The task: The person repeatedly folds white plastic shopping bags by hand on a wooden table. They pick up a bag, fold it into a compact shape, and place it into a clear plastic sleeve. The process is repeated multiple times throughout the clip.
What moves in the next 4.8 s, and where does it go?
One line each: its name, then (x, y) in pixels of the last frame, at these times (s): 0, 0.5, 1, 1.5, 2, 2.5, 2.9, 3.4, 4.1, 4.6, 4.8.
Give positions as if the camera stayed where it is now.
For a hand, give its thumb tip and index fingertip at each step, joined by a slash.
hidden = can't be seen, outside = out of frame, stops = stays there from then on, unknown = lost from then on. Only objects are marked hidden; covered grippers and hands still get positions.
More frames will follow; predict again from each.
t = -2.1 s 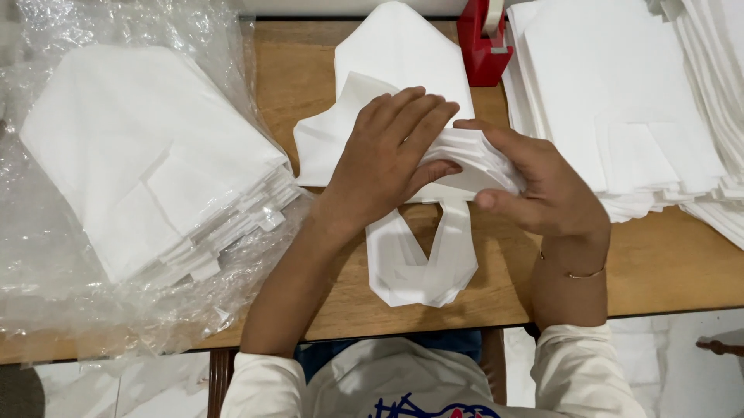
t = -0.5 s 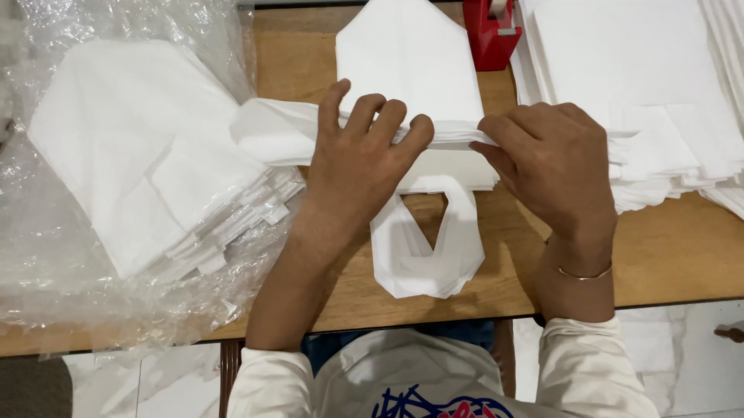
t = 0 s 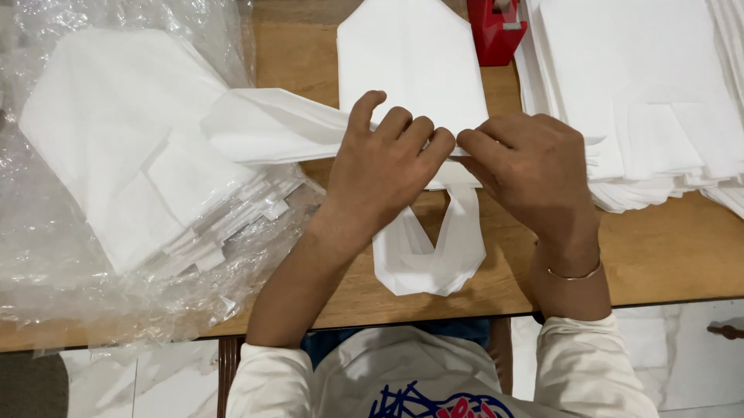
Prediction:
white tote bag: (407, 142) (411, 129) (387, 175) (362, 278) (271, 250) (230, 240) (258, 216) (281, 229) (232, 218) (181, 175) (184, 156)
clear plastic sleeve: (172, 176) (172, 176) (172, 176) (162, 209) (124, 235) (74, 269) stops
left hand: (415, 129)/(431, 142) (343, 105)/(379, 113) (297, 235)/(289, 187) (119, 163)/(126, 182) (175, 229)/(185, 238) (307, 335)/(256, 285) (285, 317)/(214, 271) (232, 319)/(227, 277) (324, 346)/(319, 316) (280, 261)/(254, 219) (259, 257)/(242, 204)
right hand: (454, 136)/(478, 150) (482, 136)/(489, 133) (426, 206)/(430, 195) (436, 331)/(433, 319) (279, 266)/(249, 224) (238, 258)/(229, 210) (301, 209)/(285, 182) (343, 207)/(321, 179) (322, 205)/(299, 160) (326, 247)/(323, 184) (312, 269)/(291, 244)

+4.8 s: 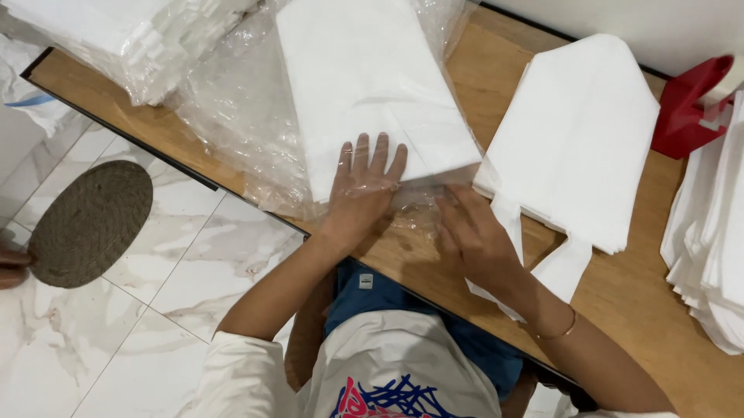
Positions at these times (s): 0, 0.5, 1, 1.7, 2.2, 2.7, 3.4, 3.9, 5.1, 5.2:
white tote bag: (374, 93) (367, 81) (360, 68) stops
white tote bag: (573, 143) (573, 143) (573, 143) (573, 143) (573, 143) (573, 143) (573, 143) (576, 141) (632, 158) (632, 155)
clear plastic sleeve: (381, 114) (370, 109) (366, 100) stops
left hand: (384, 198)/(399, 150) (418, 241)/(422, 226) (384, 172)/(394, 169) (299, 171)/(314, 156) (292, 151)/(307, 140) (289, 191)/(304, 166) (560, 219)/(570, 179) (503, 214)/(523, 189) (610, 124)/(650, 100) (612, 140)/(648, 98)
right hand: (437, 225)/(435, 196) (397, 185)/(383, 153) (392, 153)/(364, 124) (406, 191)/(403, 166) (369, 192)/(358, 175) (373, 210)/(370, 172) (597, 220)/(609, 200) (594, 227)/(605, 210) (740, 174)/outside outside

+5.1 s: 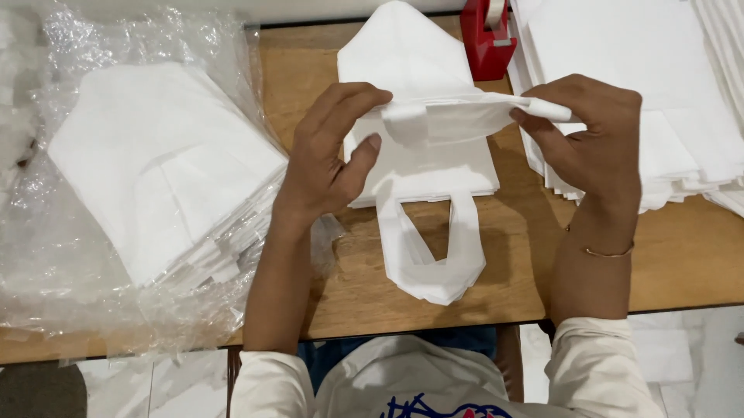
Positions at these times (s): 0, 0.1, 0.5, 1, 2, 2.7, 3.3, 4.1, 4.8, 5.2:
white tote bag: (448, 118) (445, 116) (441, 119) (447, 100) (460, 69) (427, 121) (415, 142) (467, 133) (434, 135) (435, 138)
left hand: (373, 131)/(386, 97) (387, 143)/(383, 97) (359, 111)/(361, 111) (376, 108)/(305, 56) (433, 140)/(455, 118) (425, 170)/(446, 155) (450, 150)/(442, 145) (430, 152)/(401, 118) (374, 127)/(403, 137) (397, 132)/(383, 125)
right hand: (514, 106)/(521, 101) (516, 102)/(522, 106) (504, 118)/(504, 122) (513, 102)/(539, 99) (560, 123)/(567, 57) (503, 120)/(499, 59) (499, 207)/(464, 128) (608, 121)/(619, 101) (507, 131)/(536, 107) (490, 129)/(504, 133)

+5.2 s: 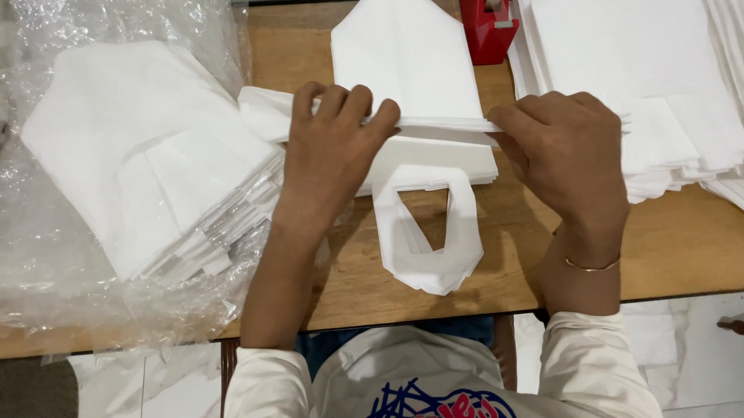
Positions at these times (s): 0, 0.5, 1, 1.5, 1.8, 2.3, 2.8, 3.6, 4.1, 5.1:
white tote bag: (430, 128) (371, 122) (362, 189) (383, 260) (372, 279) (290, 277) (213, 260) (270, 243) (265, 239) (204, 213)
clear plastic sleeve: (169, 178) (169, 178) (169, 178) (173, 193) (172, 190) (175, 194) (173, 184) stops
left hand: (392, 121)/(377, 113) (305, 96)/(339, 109) (195, 254)/(203, 243) (125, 255)/(170, 213) (173, 213)/(158, 229) (162, 207)/(149, 243) (294, 329)/(282, 305) (274, 221)/(242, 185) (278, 198)/(239, 157) (298, 301)/(286, 261)
right hand: (488, 118)/(503, 123) (450, 149)/(444, 119) (407, 211)/(406, 190) (451, 286)/(438, 254) (476, 331)/(466, 303) (359, 290)/(308, 270) (183, 300)/(199, 250) (293, 208)/(286, 173) (328, 226)/(308, 193) (303, 214)/(295, 177)

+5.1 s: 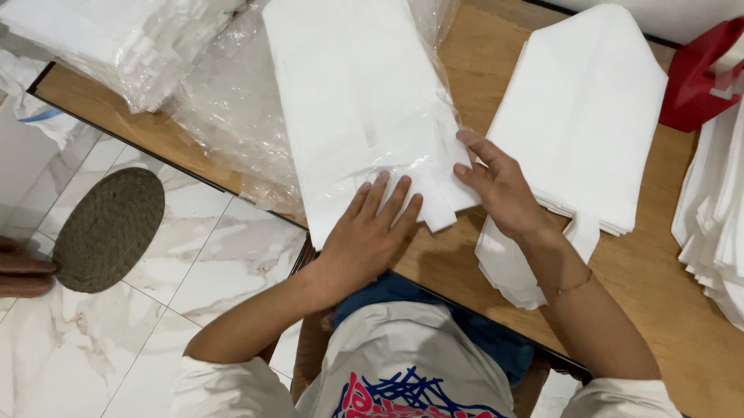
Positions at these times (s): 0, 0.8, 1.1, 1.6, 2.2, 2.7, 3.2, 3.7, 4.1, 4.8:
white tote bag: (372, 128) (355, 69) (352, 60) (347, 54) (348, 57) (346, 62) (354, 57) stops
left hand: (409, 235)/(419, 197) (380, 202)/(386, 135) (383, 204)/(394, 148) (402, 179)/(391, 136) (400, 188)/(373, 145) (374, 171)/(354, 152) (471, 251)/(471, 223) (548, 211)/(558, 171) (532, 175)/(515, 148) (547, 152)/(533, 139)
right hand: (455, 167)/(459, 135) (408, 147)/(391, 131) (401, 137)/(385, 118) (397, 141)/(380, 115) (395, 157)/(392, 139) (391, 156)/(392, 130) (465, 212)/(448, 189) (613, 190)/(623, 175) (612, 194)/(623, 180) (638, 187)/(650, 178)

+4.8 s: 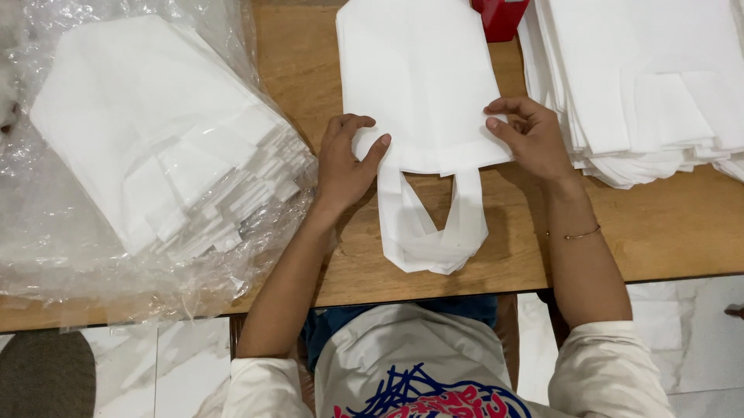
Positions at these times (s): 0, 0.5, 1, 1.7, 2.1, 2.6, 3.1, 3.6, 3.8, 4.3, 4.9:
white tote bag: (421, 79) (426, 61) (483, 39) (472, 69) (470, 88) (468, 88) (448, 71) (443, 57) (438, 60) (447, 76) (435, 108)
left hand: (386, 133)/(373, 123) (378, 137)/(374, 107) (362, 44)/(361, 29) (353, 64)/(366, 54) (372, 75)/(378, 69) (421, 104)/(388, 64) (409, 61)/(380, 16) (473, 92)/(515, 63) (433, 113)/(495, 65) (459, 149)/(477, 100) (470, 120)/(456, 89)
right hand: (485, 120)/(491, 106) (547, 100)/(526, 87) (574, 35)/outside (615, 66)/(599, 20) (518, 91)/(548, 67) (522, 73)/(546, 74) (514, 75)/(520, 66) (513, 50)/(545, 34) (638, 2)/outside (540, 67)/(548, 1) (525, 181)/(503, 96)

